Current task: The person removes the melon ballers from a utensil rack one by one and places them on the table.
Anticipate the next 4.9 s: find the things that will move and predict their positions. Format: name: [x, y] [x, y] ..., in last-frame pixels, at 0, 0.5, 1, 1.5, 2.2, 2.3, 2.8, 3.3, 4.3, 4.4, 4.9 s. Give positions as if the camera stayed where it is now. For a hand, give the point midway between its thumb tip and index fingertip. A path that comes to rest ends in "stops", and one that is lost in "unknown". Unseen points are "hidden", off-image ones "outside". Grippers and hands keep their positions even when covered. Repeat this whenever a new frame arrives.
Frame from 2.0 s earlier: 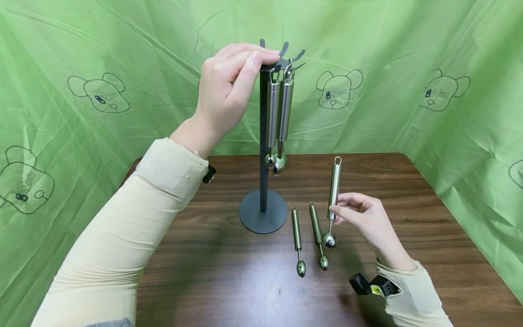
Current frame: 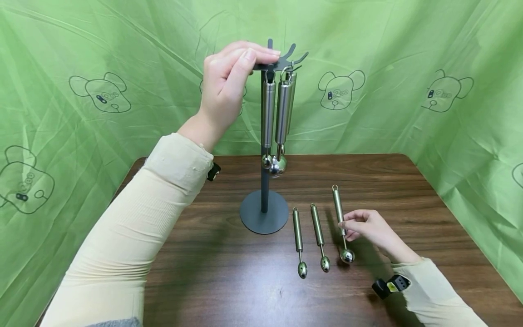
steel melon baller with medium round scoop: [341, 223] [338, 227] stops
right hand: [341, 224] [339, 229] [338, 234] [337, 235] [336, 234] [336, 234] [336, 234] [327, 219] [294, 173] [291, 167] [280, 149]

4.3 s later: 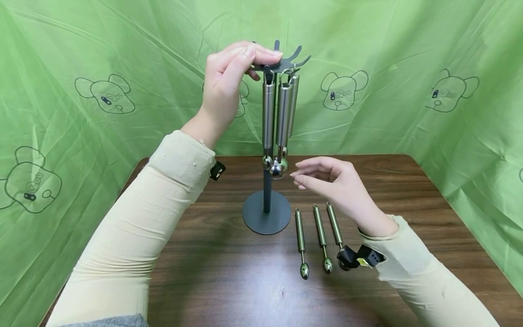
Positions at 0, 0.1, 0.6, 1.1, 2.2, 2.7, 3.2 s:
steel melon baller with oval scoop: [269, 121] [269, 121] [269, 121] [269, 121] [268, 122] [271, 119] [297, 124]
right hand: [297, 174] [294, 168] [282, 151] [270, 145] [263, 141] [267, 140] [289, 145]

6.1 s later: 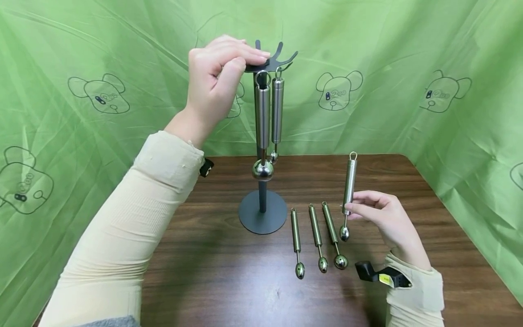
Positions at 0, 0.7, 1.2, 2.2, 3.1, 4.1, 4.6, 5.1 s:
steel melon baller with oval scoop: [349, 196] [352, 196] [351, 202] [352, 213] [352, 218] [350, 226] stops
right hand: [349, 205] [346, 207] [348, 212] [353, 218] [352, 222] [350, 232] stops

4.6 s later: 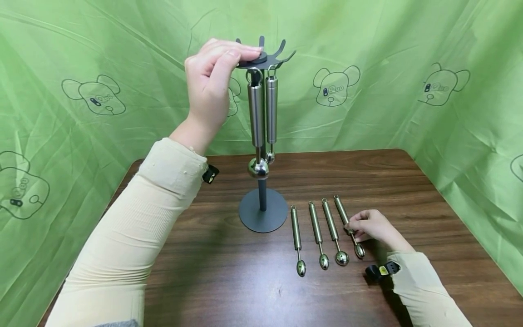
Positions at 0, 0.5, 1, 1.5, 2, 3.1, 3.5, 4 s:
right hand: [348, 228] [349, 227] [349, 226] [345, 212] [329, 202] [299, 160] [289, 138] [270, 125]

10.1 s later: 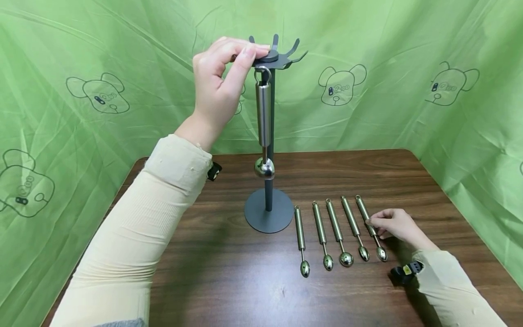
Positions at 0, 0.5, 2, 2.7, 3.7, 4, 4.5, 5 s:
right hand: [371, 224] [371, 219] [347, 191] [322, 181] [294, 141] [278, 133] [262, 133] [260, 137]

